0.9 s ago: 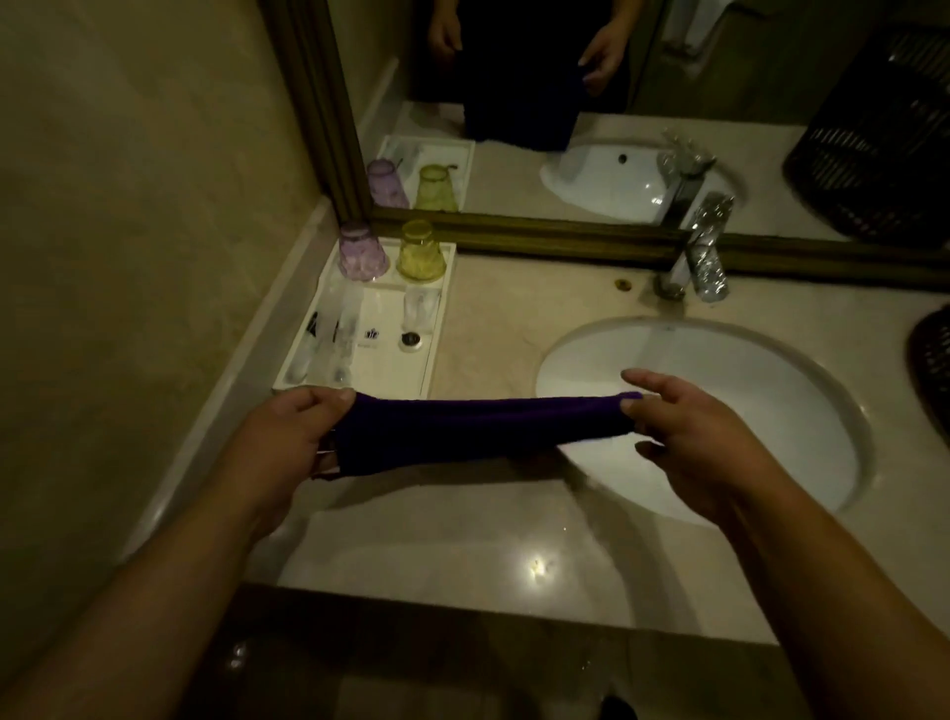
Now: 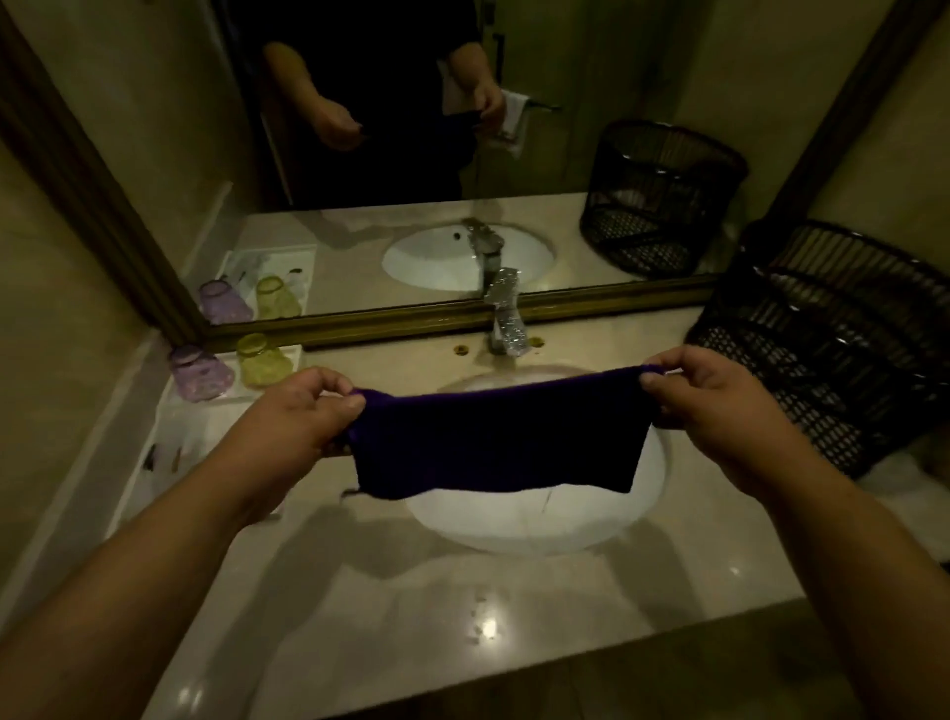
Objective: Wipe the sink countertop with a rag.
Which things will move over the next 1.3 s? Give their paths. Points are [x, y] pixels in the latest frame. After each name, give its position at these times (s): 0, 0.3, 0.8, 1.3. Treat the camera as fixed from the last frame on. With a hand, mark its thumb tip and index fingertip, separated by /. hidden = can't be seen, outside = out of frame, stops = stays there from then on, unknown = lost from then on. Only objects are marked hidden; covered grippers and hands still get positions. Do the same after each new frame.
dark purple rag: [502, 435] [672, 426] [900, 344] [874, 368]
left hand: [356, 400]/[360, 400] [544, 362]/[546, 369] [772, 246]/[771, 256] [864, 324]/[830, 329]
right hand: [646, 376]/[636, 373] [848, 423]/[840, 424] outside [935, 363]/[911, 378]

